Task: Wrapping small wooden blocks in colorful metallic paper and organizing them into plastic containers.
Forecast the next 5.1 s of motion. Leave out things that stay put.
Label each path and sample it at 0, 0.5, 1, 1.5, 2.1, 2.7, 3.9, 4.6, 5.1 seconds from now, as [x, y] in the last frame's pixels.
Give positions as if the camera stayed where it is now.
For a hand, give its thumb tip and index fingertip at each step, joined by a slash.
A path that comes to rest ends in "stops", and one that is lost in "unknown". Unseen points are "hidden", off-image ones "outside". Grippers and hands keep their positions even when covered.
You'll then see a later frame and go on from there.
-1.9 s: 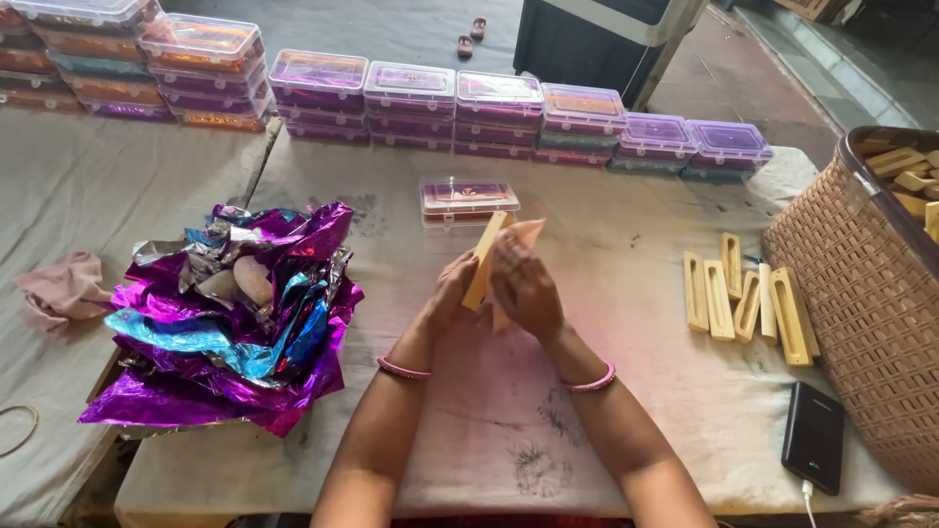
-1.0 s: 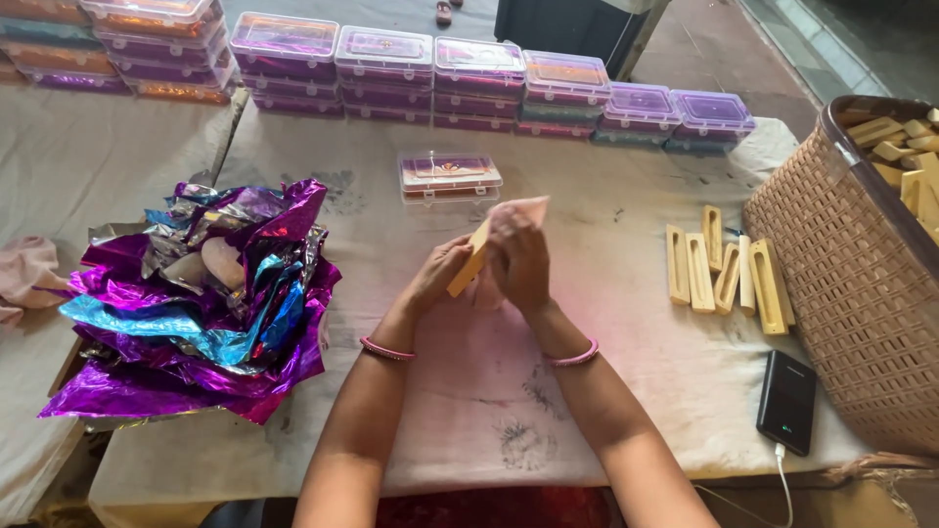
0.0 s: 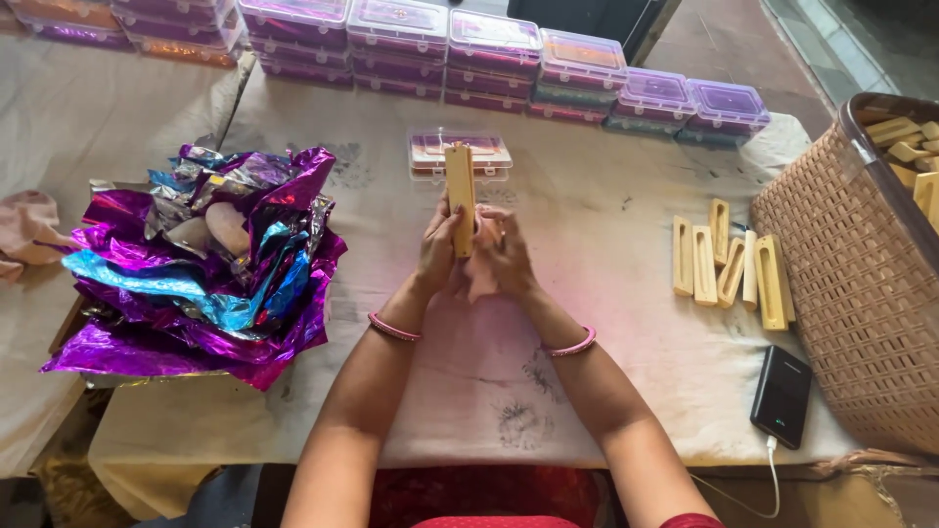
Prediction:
wooden block: [461, 199] [492, 229] [484, 232] [467, 234] [466, 234] [467, 237] [500, 243] [508, 221] [483, 229]
pink wiping cloth: [483, 257] [526, 240] [530, 217] [516, 218] [515, 220] [528, 225] [542, 183] [484, 214] [517, 202]
left hand: [458, 210]/[459, 182] [478, 249]/[469, 194] [479, 253]/[463, 195] [474, 246]/[456, 188] [471, 244]/[459, 187] [468, 249]/[462, 192] [493, 236]/[507, 235] [468, 246]/[458, 191] [478, 252]/[464, 189]
right hand: [478, 236]/[482, 218] [535, 216]/[531, 209] [510, 222]/[518, 206] [469, 240]/[480, 207] [469, 240]/[470, 217] [475, 236]/[477, 210] [515, 220]/[521, 199] [469, 239]/[470, 222] [524, 207]/[527, 192]

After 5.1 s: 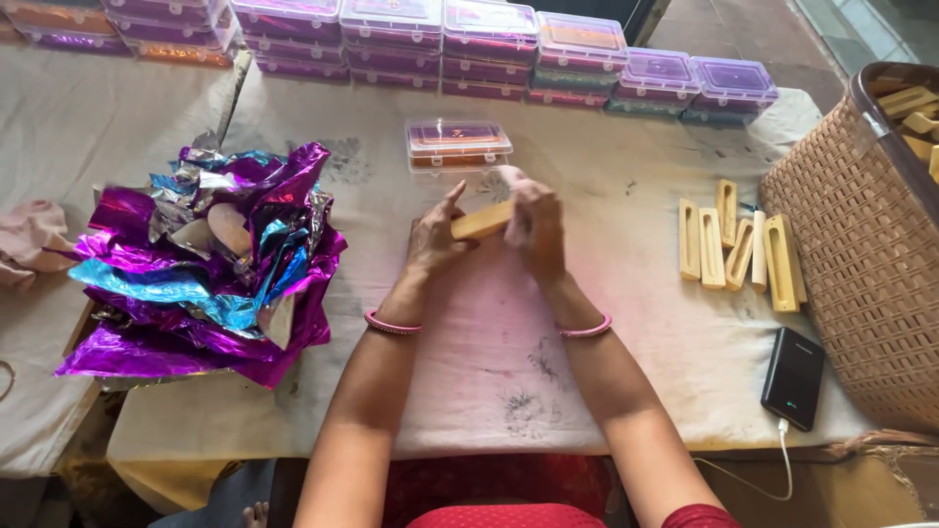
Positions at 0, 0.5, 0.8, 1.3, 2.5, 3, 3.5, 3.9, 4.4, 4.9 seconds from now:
wooden block: [481, 221] [482, 221] [515, 207] [455, 215] [455, 215] [455, 215] [455, 215] [455, 215] [489, 210] [513, 206]
pink wiping cloth: [514, 194] [524, 207] [483, 198] [560, 218] [525, 216] stops
purple and silver foil sheet: [295, 175] [295, 175] [295, 175] [295, 175] [269, 190] [275, 193] [282, 198] [328, 211] [452, 236] [510, 241]
left hand: [477, 244]/[461, 180] [476, 241]/[458, 174] [464, 234]/[462, 180] [469, 191]/[450, 145] [212, 234]/[212, 219] [209, 228]/[206, 214] [213, 235]/[210, 209] [232, 241]/[212, 209] [440, 263]/[410, 161] [470, 216]/[478, 139]
right hand: [523, 198]/[526, 183] [515, 204]/[516, 185] [473, 231]/[464, 207] [520, 215]/[521, 190] [290, 190]/[288, 186] [308, 197]/[302, 196] [318, 194]/[318, 192] [384, 214]/[381, 208] [498, 234]/[491, 229] [520, 214]/[510, 192]

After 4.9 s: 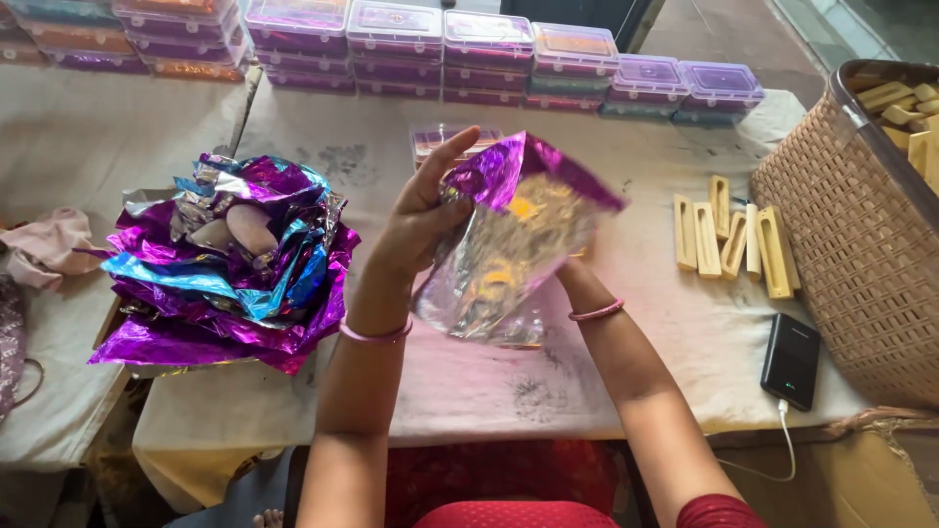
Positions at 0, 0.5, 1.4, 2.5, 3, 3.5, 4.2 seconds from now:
wooden block: [515, 201] [533, 199] [476, 224] [460, 202] [464, 212] [475, 236] [464, 254]
purple and silver foil sheet: [514, 235] [474, 235] [470, 243] [456, 242] [463, 240] [467, 239] [458, 227]
left hand: [477, 206]/[483, 134] [451, 219]/[446, 189] [432, 205]/[429, 194] [446, 226]/[433, 205] [452, 236]/[439, 210] [468, 252]/[456, 228] [465, 225]/[453, 204]
right hand: [522, 211]/[512, 190] [553, 213]/[551, 189] [504, 235]/[506, 218] [492, 260]/[518, 262] [518, 234]/[529, 234] [500, 251]/[498, 210] [484, 266]/[491, 236]

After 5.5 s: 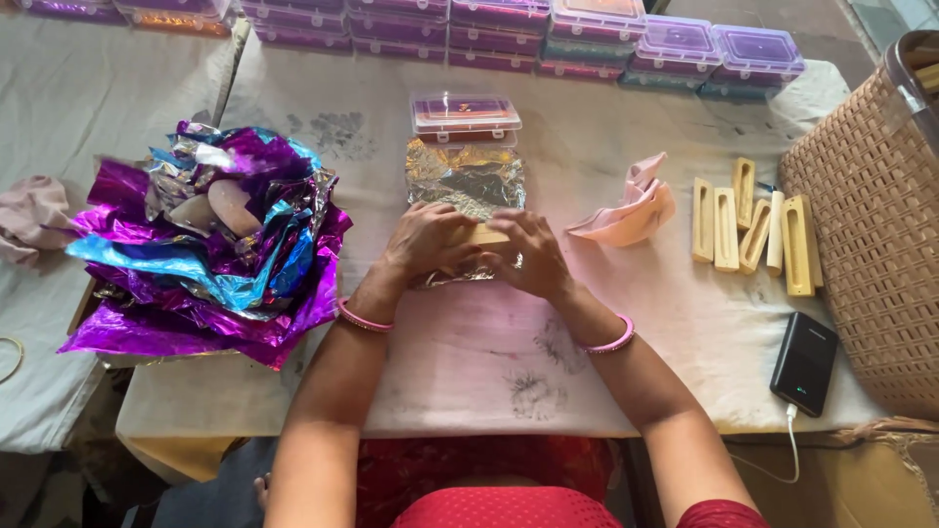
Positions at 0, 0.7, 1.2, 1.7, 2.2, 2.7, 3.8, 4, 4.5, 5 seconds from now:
left hand: [478, 248]/[472, 222] [472, 250]/[467, 226] [483, 270]/[463, 243] [456, 268]/[449, 249] [437, 239]/[423, 231] [440, 235]/[439, 221] [468, 231]/[458, 220] [472, 229]/[462, 216] [469, 219]/[460, 206] [458, 206]/[454, 200]
right hand: [485, 258]/[491, 223] [491, 277]/[488, 266] [491, 252]/[498, 246] [500, 248]/[515, 240] [504, 236]/[518, 234] [506, 235]/[520, 231] [482, 254]/[483, 240] [489, 245]/[486, 229] [496, 236]/[497, 221] [491, 206]/[486, 202]

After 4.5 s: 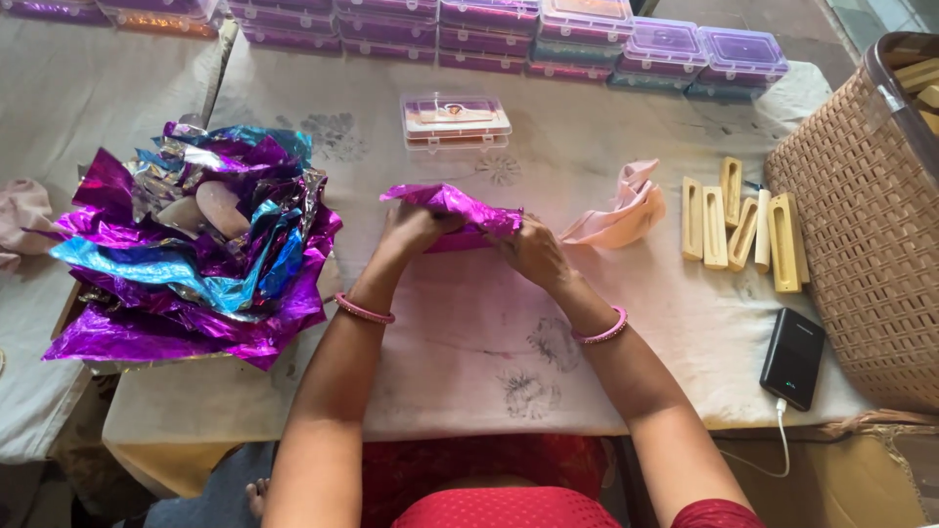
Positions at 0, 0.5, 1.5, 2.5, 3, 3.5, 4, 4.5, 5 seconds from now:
purple and silver foil sheet: [458, 216] [457, 192] [461, 182] [463, 189] [463, 191] [466, 193] stops
left hand: [463, 221]/[454, 208] [453, 207]/[448, 202] [473, 228]/[463, 210] [454, 236]/[460, 203] [459, 240]/[459, 203] [454, 241]/[459, 203] [451, 237]/[449, 204] [458, 235]/[448, 203] [461, 232]/[449, 210]
right hand: [490, 237]/[491, 222] [485, 208]/[480, 203] [481, 207]/[484, 206] [494, 197]/[494, 187] [489, 219]/[483, 197] [490, 213]/[485, 203] [506, 193]/[508, 197] [479, 226]/[485, 209] [484, 217]/[488, 211]

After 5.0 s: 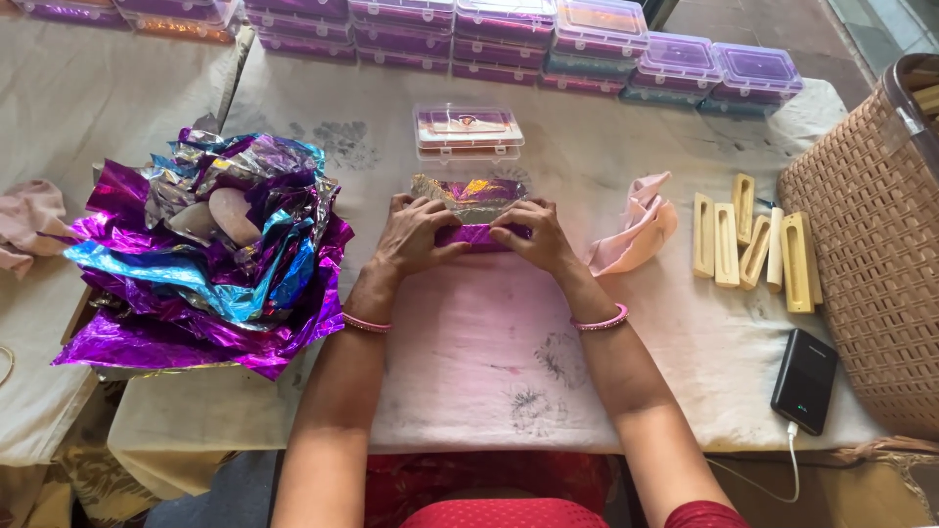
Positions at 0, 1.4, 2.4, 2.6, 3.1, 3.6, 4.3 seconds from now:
left hand: [467, 249]/[455, 226] [464, 238]/[451, 228] [454, 231]/[434, 188] [453, 229]/[448, 209] stops
right hand: [491, 234]/[494, 228] [506, 211]/[505, 211] [500, 219]/[516, 205] [500, 217]/[516, 203] [500, 222]/[506, 181] [480, 249]/[484, 203] [495, 236]/[488, 224]

